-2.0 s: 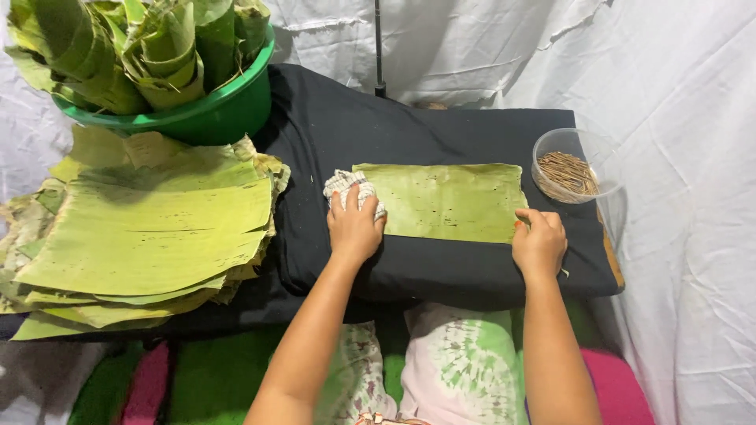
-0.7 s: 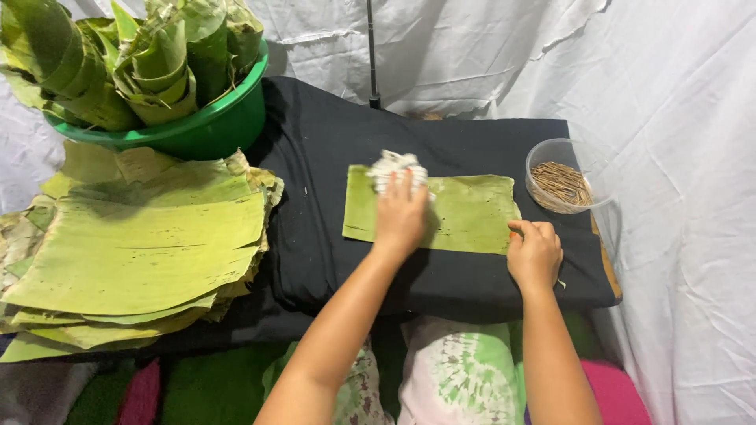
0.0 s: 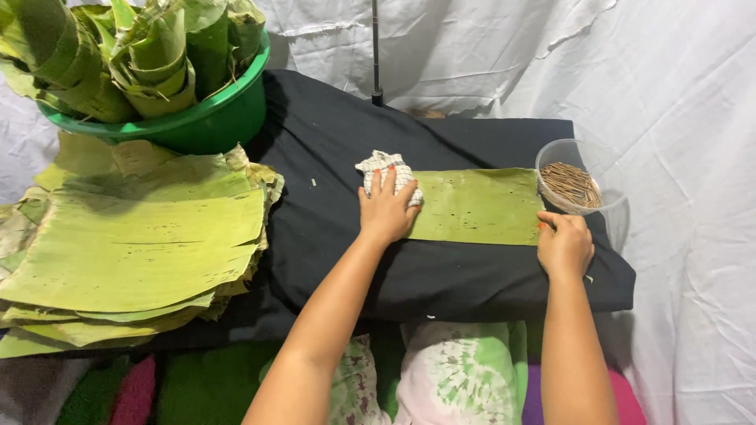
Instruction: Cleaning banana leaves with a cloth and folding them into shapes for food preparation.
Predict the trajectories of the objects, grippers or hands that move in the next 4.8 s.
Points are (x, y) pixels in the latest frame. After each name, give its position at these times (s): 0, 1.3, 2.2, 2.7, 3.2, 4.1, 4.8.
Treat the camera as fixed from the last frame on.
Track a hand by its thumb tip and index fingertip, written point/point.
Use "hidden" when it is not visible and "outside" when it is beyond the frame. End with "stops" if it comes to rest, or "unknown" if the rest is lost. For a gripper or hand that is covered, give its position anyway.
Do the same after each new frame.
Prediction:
white checkered cloth: (387, 178) (273, 208) (273, 208) (273, 208) (273, 208) (299, 188) (410, 207)
rectangular banana leaf piece: (463, 207) (448, 200) (435, 198) (425, 225) (423, 215) stops
left hand: (418, 208)/(414, 185) (358, 221)/(355, 219) (345, 208)/(349, 205) (316, 193)/(322, 189) (335, 182)/(338, 180) (315, 202)/(311, 174) (451, 242)/(447, 222)
right hand: (545, 228)/(539, 219) (533, 221)/(536, 205) (536, 225)/(536, 216) (555, 197)/(560, 170) (505, 217)/(509, 199) (499, 214)/(500, 202) (501, 215)/(499, 204)

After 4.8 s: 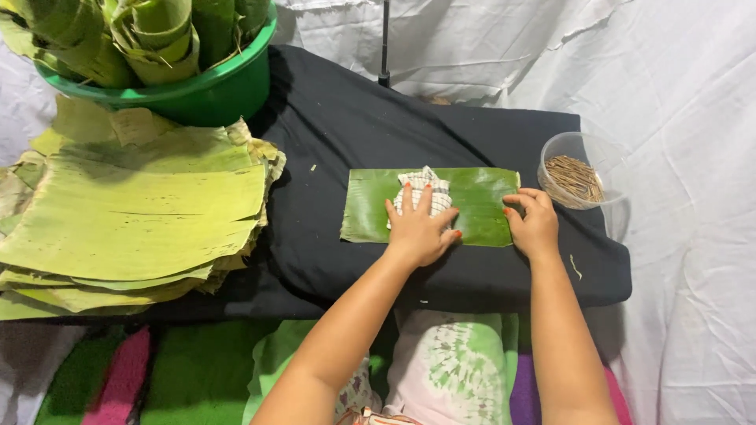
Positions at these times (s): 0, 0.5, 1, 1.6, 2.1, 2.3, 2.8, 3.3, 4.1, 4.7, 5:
white checkered cloth: (422, 195) (358, 196) (426, 189) (359, 178) (425, 196) (409, 195) (348, 187) (430, 203) (383, 178) (417, 209) (411, 208)
left hand: (456, 235)/(453, 215) (391, 227)/(385, 208) (460, 223)/(456, 201) (394, 201)/(386, 182) (457, 232)/(453, 208) (443, 232)/(436, 208) (375, 207)/(371, 198) (458, 241)/(456, 219) (414, 202)/(413, 184) (368, 215)/(365, 196) (367, 214)/(364, 195)
right hand: (507, 211)/(505, 200) (507, 212)/(504, 201) (507, 211)/(505, 200) (505, 213)/(504, 201) (509, 210)/(506, 199) (507, 211)/(505, 199) (505, 212)/(503, 200) (505, 213)/(504, 201) (506, 213)/(504, 201) (507, 212)/(503, 201) (424, 201)/(422, 194)

